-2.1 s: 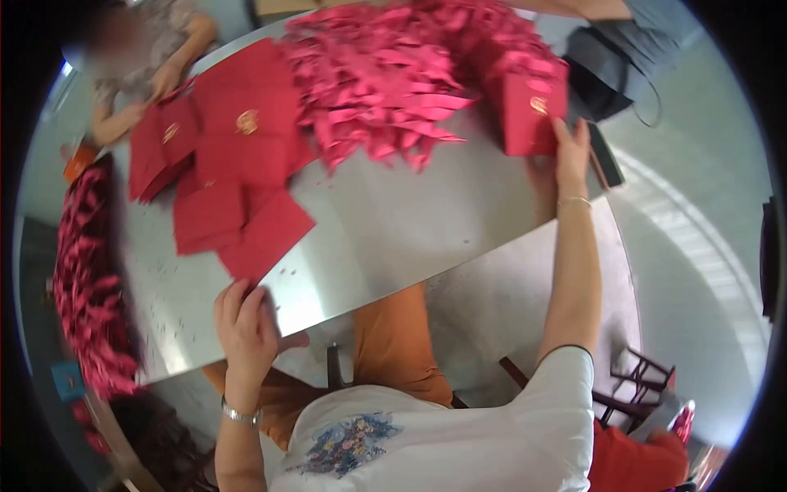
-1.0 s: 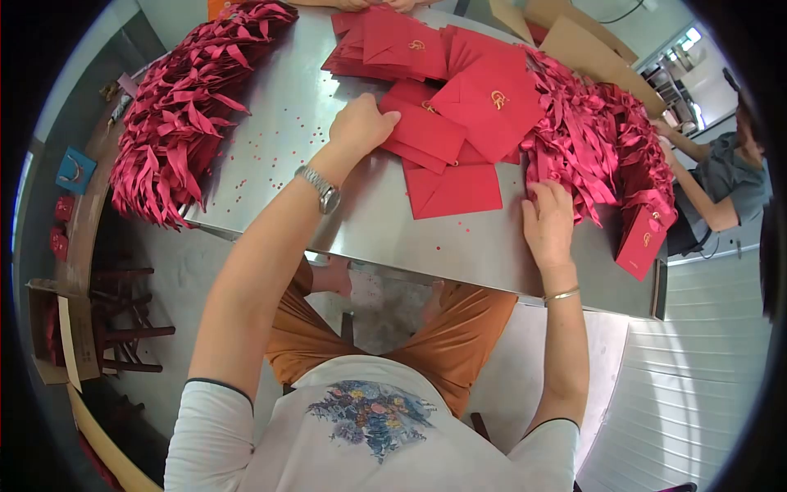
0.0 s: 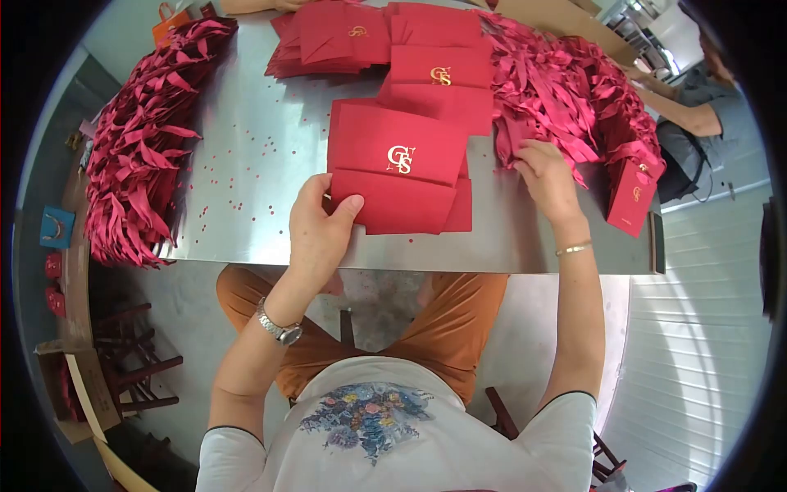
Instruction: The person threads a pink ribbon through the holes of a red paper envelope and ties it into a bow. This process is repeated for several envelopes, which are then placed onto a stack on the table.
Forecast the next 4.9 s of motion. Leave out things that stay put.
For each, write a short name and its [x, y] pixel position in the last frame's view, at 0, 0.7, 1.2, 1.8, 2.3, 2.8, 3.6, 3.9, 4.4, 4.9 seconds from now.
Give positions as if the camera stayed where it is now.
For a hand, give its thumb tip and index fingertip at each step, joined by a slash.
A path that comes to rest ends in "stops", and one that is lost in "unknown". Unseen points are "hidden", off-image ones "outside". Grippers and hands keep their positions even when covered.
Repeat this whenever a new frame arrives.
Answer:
red paper envelope with gold logo: [396, 169] [372, 200] [375, 204] [386, 228] [384, 233] [388, 246] [377, 272] [375, 263] [375, 260] [388, 265]
pink satin ribbon: [512, 141] [484, 212] [483, 216] [493, 202] [486, 188] [489, 196] [489, 213] [486, 213] [399, 219] [409, 220]
left hand: [354, 197]/[340, 182] [352, 204]/[335, 161] [378, 161]/[381, 150] [385, 182]/[398, 175] [383, 192]/[398, 181] [378, 207]/[388, 194] [375, 218]/[388, 219] [376, 221]/[386, 217] [320, 165]/[328, 155] [327, 245]/[324, 229]
right hand: [522, 164]/[520, 154] [399, 214]/[403, 195] [400, 209]/[403, 201] [414, 194]/[417, 194] [411, 191]/[418, 193] [404, 199]/[400, 202] [391, 232]/[406, 211] [386, 242]/[402, 216] [395, 234]/[406, 205] [407, 226]/[420, 202]

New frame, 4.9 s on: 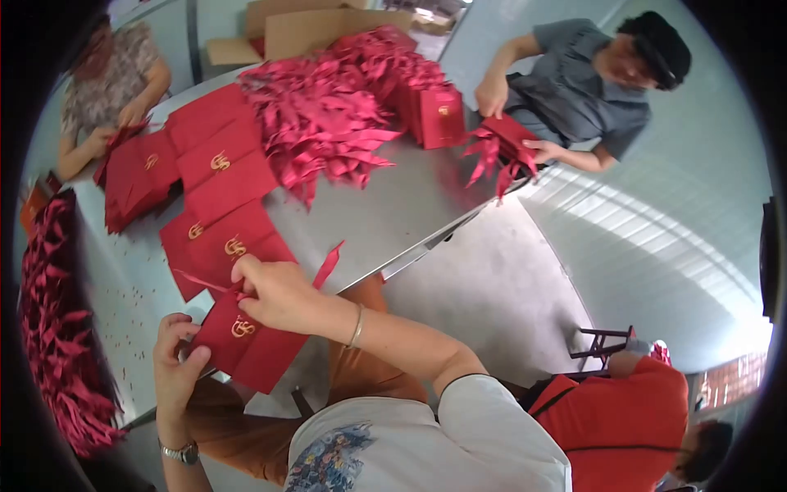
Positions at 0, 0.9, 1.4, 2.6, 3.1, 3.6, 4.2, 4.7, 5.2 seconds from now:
red paper envelope with gold logo: [250, 338] [229, 315] [233, 293] [234, 306] stops
pink satin ribbon: [243, 295] [268, 293] [271, 271] [222, 269] [226, 272] [223, 269] [214, 265] [192, 261] [212, 262]
left hand: [205, 349]/[196, 338] [170, 307]/[173, 309] [186, 283]/[190, 278] [203, 302]/[204, 290] [202, 305]/[203, 295] [201, 307]/[201, 299] [198, 306]/[195, 289] stops
right hand: [246, 300]/[242, 277] [298, 310]/[277, 259] [342, 297]/[326, 295] [229, 296]/[228, 296] [214, 310]/[216, 303] [209, 300]/[213, 295] [201, 294]/[207, 292] stops

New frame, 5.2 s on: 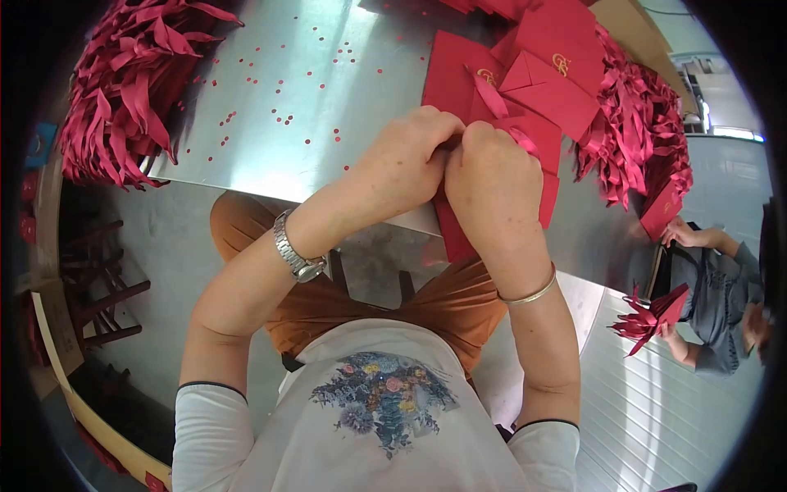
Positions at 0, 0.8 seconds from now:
left hand: [442, 152]/[461, 136] [450, 136]/[460, 140]
right hand: [467, 147]/[471, 151] [458, 167]/[475, 148]

